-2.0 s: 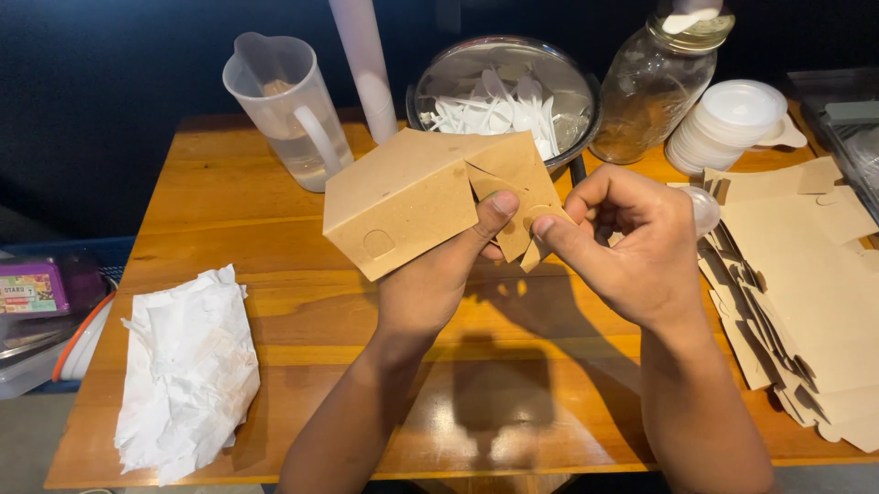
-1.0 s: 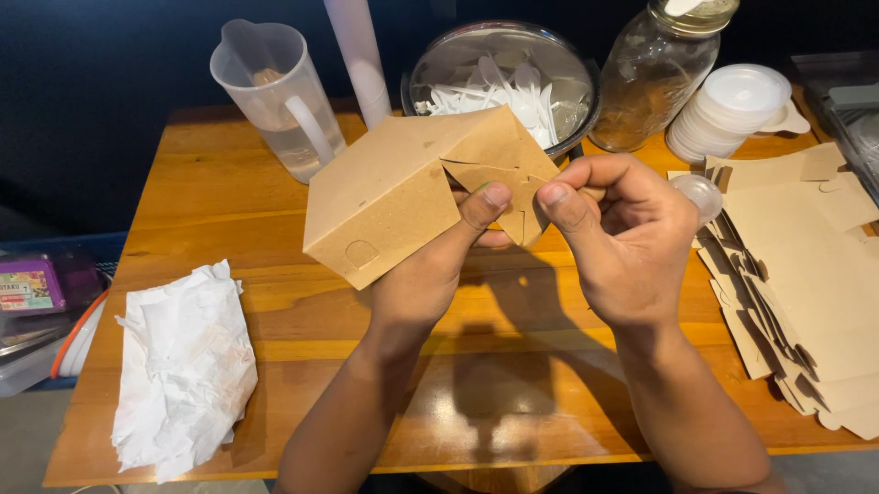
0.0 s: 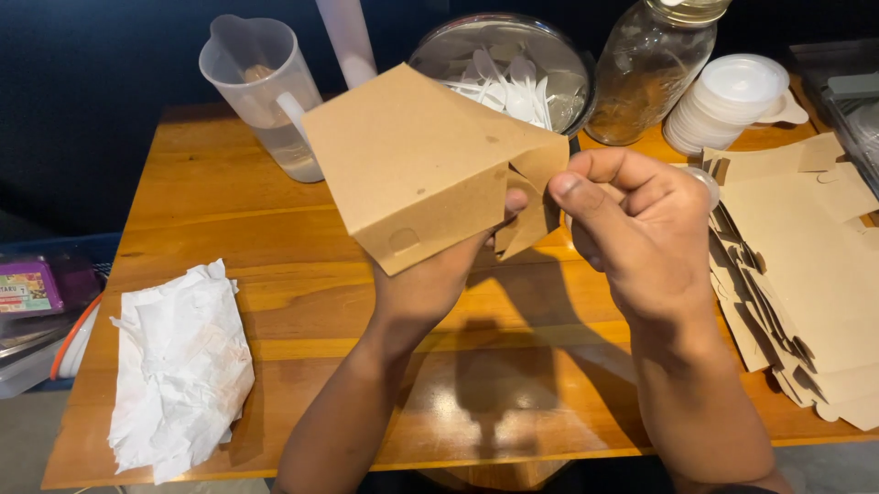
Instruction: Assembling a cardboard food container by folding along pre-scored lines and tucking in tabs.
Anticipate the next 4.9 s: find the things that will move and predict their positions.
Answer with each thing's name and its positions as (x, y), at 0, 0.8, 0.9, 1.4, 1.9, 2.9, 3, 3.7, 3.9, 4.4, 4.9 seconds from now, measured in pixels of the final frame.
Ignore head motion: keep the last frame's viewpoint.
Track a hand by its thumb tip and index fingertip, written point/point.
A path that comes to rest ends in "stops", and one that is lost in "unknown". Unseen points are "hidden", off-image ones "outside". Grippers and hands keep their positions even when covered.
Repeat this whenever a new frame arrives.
brown cardboard food container: (437, 165) (415, 175) (418, 177) (458, 184) (461, 183) (409, 149) (408, 159) (433, 207) (433, 209) (503, 292) (537, 257)
left hand: (508, 206)/(507, 193) (482, 176)/(465, 173) (481, 174)/(462, 184) (464, 201)/(500, 166) (595, 314)/(575, 164) (527, 221)/(533, 209) (531, 223)/(534, 195) (629, 307)/(627, 296) (629, 301)/(633, 314) (645, 490)/(653, 475) (636, 377)/(570, 385)
right hand: (560, 181)/(557, 185) (522, 200)/(528, 206) (519, 199)/(523, 207) (521, 291)/(588, 96) (585, 182)/(606, 156) (585, 192)/(579, 172) (585, 191)/(573, 169) (620, 136)/(589, 135) (619, 134)/(591, 137) (592, 155)/(581, 162) (630, 144)/(628, 152)

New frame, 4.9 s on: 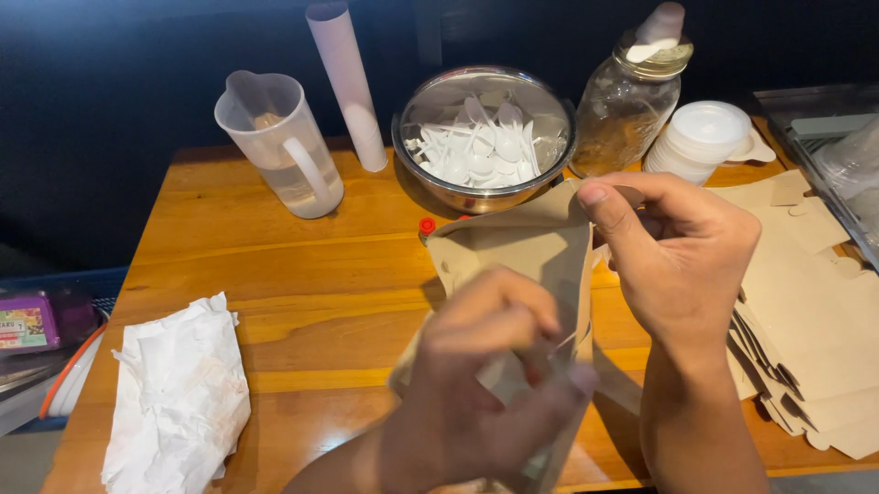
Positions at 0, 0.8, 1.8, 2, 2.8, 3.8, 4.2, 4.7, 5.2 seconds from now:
brown cardboard food container: (508, 281) (502, 267) (518, 231) (516, 234) (506, 238) (491, 240) (470, 230) (467, 225) (461, 219)
left hand: (582, 380)/(534, 393) (495, 247)/(510, 226) (520, 247)/(510, 221) (518, 244)/(509, 219) (509, 233)/(499, 212) (498, 226)/(489, 198) (471, 210)/(456, 212) (473, 216)/(457, 231) (461, 213)/(455, 202)
right hand: (589, 183)/(589, 190) (516, 269)/(506, 231) (548, 211)/(594, 213) (544, 213)/(595, 208) (547, 214)/(551, 209) (521, 214)/(528, 220) (498, 270)/(521, 262) (505, 228)/(525, 241) (507, 231)/(524, 222)

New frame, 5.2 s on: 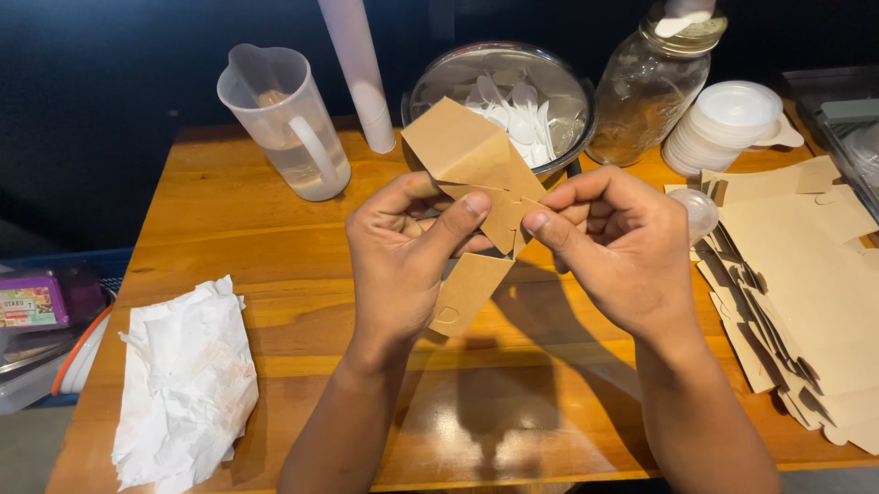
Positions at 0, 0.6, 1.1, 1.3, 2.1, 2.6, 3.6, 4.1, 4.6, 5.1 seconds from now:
brown cardboard food container: (481, 206) (488, 209) (486, 212) (484, 209) (525, 204) (586, 169) (578, 187) (579, 190) (502, 229) (347, 247)
left hand: (481, 199)/(475, 187) (492, 206)/(473, 207) (494, 209)/(474, 210) (489, 205)/(470, 207) (555, 282)/(564, 321) (366, 160)/(385, 108) (541, 239)/(515, 132) (556, 255)/(512, 142) (511, 277)/(487, 168) (375, 250)/(335, 238)
right hand: (529, 218)/(547, 209) (536, 214)/(550, 213) (535, 212)/(548, 213) (536, 213)/(549, 199) (636, 194)/(592, 101) (742, 163)/(676, 60) (588, 199)/(637, 82) (657, 198)/(636, 89) (691, 184)/(678, 87) (720, 199)/(704, 129)

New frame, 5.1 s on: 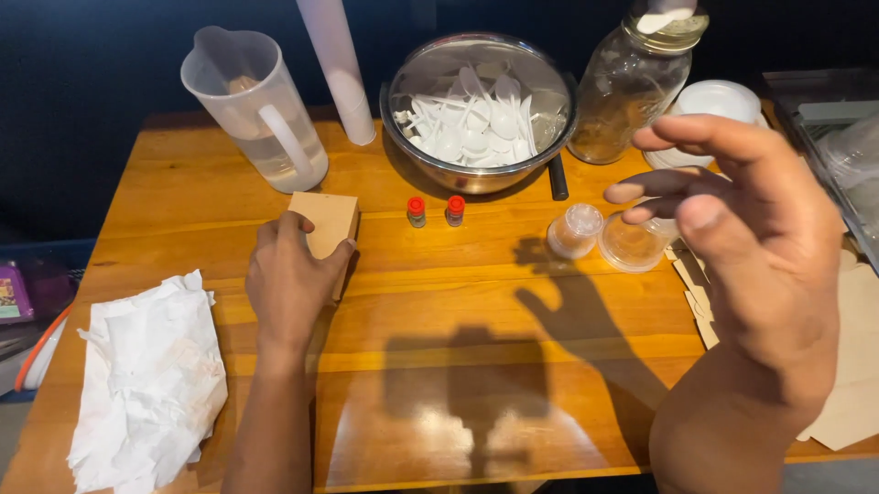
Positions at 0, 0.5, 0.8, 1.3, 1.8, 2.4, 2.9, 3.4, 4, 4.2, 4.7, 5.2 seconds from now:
brown cardboard food container: (321, 240) (311, 240) (296, 248) stops
brown cardboard food container: (845, 329) (845, 329) (845, 329) (794, 303) (784, 293) (839, 291) (586, 437) (527, 238) (556, 214) (551, 222) (553, 221) (565, 217)
left hand: (349, 244)/(307, 231) (347, 247)/(306, 240) (354, 242)/(341, 245) (456, 313)/(446, 311) (452, 310)/(446, 309) (462, 319)/(459, 312) (622, 405)/(605, 245) (556, 276)/(515, 249) (500, 228)/(499, 236) (502, 228)/(498, 236) (505, 217)/(500, 221) (499, 214)/(499, 208)
right hand: (692, 202)/(680, 128) (689, 210)/(680, 163) outside/(862, 242) (722, 240)/(731, 249) (722, 239)/(711, 243) (846, 241)/(844, 245) (698, 333)/(657, 313) (588, 199)/(580, 199) (546, 227)/(560, 222) (541, 229)/(551, 236) (535, 233)/(548, 228) (544, 229)/(537, 236)

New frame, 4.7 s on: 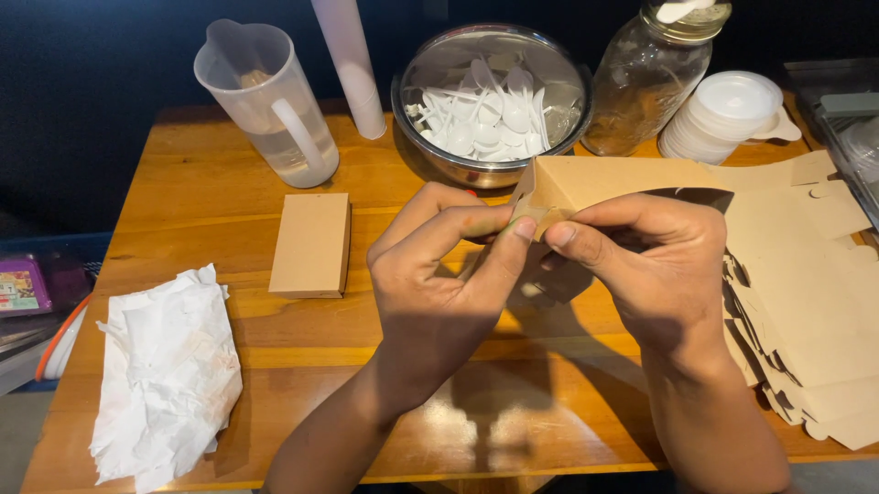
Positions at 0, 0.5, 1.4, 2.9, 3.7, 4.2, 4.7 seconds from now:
brown cardboard food container: (577, 220) (584, 217) (554, 224) (501, 248) (531, 235) (514, 216) (486, 215)
left hand: (524, 215)/(518, 219) (517, 212)/(518, 206) (557, 280)/(524, 193) (413, 195)/(402, 138) (497, 201)/(504, 195) (536, 230)/(517, 224) (548, 237)/(533, 231)
right hand: (551, 231)/(564, 226) (560, 226)/(553, 233) (548, 235)/(541, 224) (702, 158)/(702, 113) (619, 211)/(615, 214) (594, 220)/(593, 212) (559, 218)/(578, 229)

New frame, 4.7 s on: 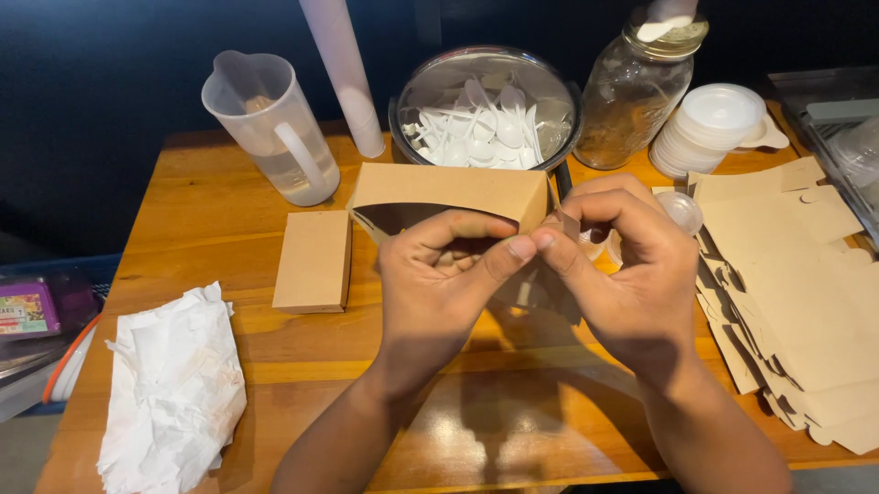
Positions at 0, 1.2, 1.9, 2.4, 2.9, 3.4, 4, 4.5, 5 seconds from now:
brown cardboard food container: (474, 226) (468, 220) (471, 215) (476, 206) (463, 216) (454, 218) (483, 232) (465, 247) (470, 269)
left hand: (530, 245)/(517, 240) (523, 232)/(518, 233) (522, 229)/(519, 229) (520, 228)/(512, 221) (519, 227)/(515, 227) (497, 222)/(495, 205) (486, 223)/(493, 231) (457, 228)/(457, 240) (434, 209)/(439, 228)
right hand: (540, 227)/(559, 237) (542, 228)/(545, 226) (557, 218)/(559, 221) (549, 221)/(551, 218) (535, 224)/(542, 220) (525, 241)/(515, 202) (517, 255)/(526, 239) (501, 284)/(510, 268) (487, 346)/(452, 326)

